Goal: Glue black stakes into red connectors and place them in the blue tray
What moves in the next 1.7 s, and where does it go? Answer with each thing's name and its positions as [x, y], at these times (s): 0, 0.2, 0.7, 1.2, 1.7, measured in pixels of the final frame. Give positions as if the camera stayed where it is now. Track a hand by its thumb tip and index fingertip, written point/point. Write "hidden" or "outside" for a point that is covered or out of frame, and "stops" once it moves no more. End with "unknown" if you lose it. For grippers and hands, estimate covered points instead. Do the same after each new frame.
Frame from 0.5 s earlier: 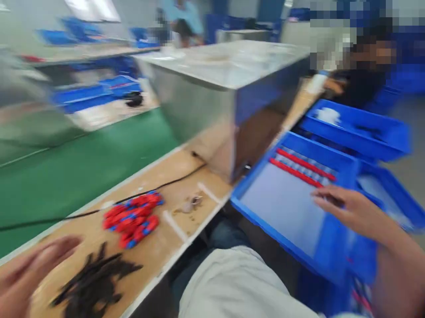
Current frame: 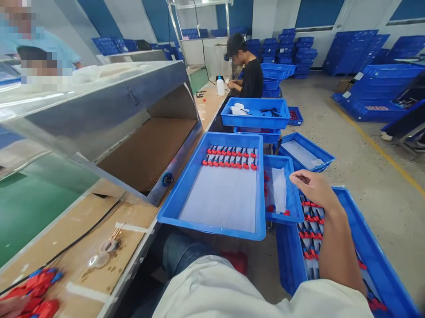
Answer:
right hand: [289, 177]/[291, 180] [282, 183]/[282, 188] [159, 277]/[161, 274] [133, 267]/[141, 265] outside/[105, 300]

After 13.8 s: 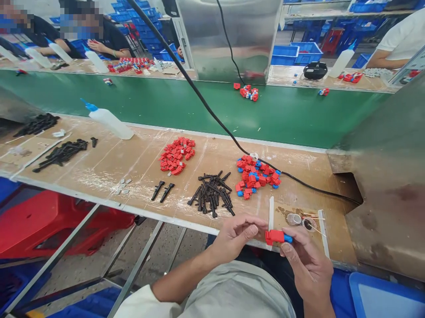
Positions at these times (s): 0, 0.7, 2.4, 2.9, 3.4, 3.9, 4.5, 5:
red connector with blue tip: [278, 237] [265, 238] [252, 232] [251, 233] [250, 235] [262, 228] [269, 225] [276, 228]
left hand: [257, 226]/[265, 224] [263, 236]/[269, 238] [250, 230]/[254, 229] [248, 221]/[252, 215] [249, 233]/[256, 229] [260, 226]/[265, 225] [267, 220]/[273, 225] [274, 222]/[280, 224]
right hand: [284, 244]/[281, 232] [286, 237]/[280, 227] [285, 251]/[282, 254] unknown

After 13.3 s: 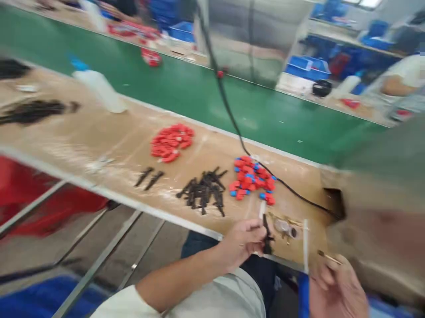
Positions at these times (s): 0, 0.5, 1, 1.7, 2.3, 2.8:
thin wooden glue stick: [329, 258] [305, 269] [294, 261] [285, 264] [279, 258] [287, 258]
black plastic stake: [266, 235] [276, 239] [272, 235] [271, 238] [269, 233] [270, 237]
right hand: [348, 275]/[340, 263] [318, 277]/[311, 269] [302, 267]/[296, 262] [293, 273]/[287, 267] [287, 275]/[280, 269] [288, 261]/[285, 256]

